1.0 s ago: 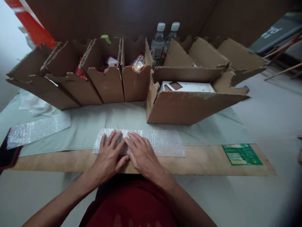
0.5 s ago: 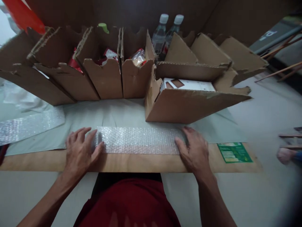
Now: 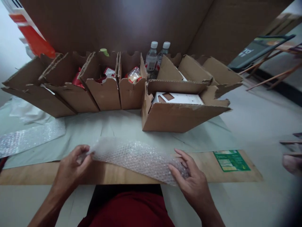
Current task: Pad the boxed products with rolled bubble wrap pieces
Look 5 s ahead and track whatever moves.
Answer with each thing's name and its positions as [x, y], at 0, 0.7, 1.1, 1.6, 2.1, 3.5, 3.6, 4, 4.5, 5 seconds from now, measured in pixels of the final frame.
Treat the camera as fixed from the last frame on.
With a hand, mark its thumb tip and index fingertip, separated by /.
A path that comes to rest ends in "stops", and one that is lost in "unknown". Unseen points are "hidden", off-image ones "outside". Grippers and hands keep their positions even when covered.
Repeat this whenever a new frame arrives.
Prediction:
clear bubble wrap strip: [134, 159] [122, 151] [118, 139] [116, 143] [116, 144] [125, 149] [127, 151] [138, 167] [184, 81] [155, 93]
left hand: [92, 151]/[91, 149] [113, 189]/[120, 170] [111, 152]/[107, 134] [112, 167]/[116, 154] [112, 162]/[114, 152] [120, 160]/[123, 149] [120, 161]/[124, 151] [129, 171]/[138, 167] [137, 136]/[139, 135] [135, 140]/[140, 138]
right hand: [170, 164]/[171, 151] [136, 176]/[130, 166] [134, 163]/[127, 155] [126, 157]/[122, 158] [127, 156]/[119, 153] [126, 156]/[124, 151] [129, 160]/[127, 150] [144, 167]/[137, 160] [191, 76]/[196, 76] [152, 94]/[155, 97]

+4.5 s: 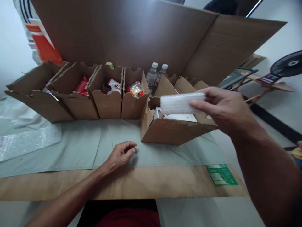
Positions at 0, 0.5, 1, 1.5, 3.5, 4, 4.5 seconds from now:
clear bubble wrap strip: [182, 103] [155, 109] [157, 112] hidden [143, 157] [151, 149] hidden
cardboard bin with white product box: [176, 125] [176, 125] [176, 125] [176, 125] [159, 141] [158, 131] hidden
left hand: [136, 148]/[137, 146] [134, 152]/[139, 150] [134, 151]/[139, 150] [136, 145]/[137, 132] [152, 212]/[144, 173] [157, 199]/[162, 170] [162, 195]/[168, 166]
right hand: [188, 100]/[192, 101] [153, 109]/[155, 112] [155, 112]/[154, 113] [227, 139]/[225, 133] [184, 134]/[176, 123] [178, 119]/[172, 111] unknown

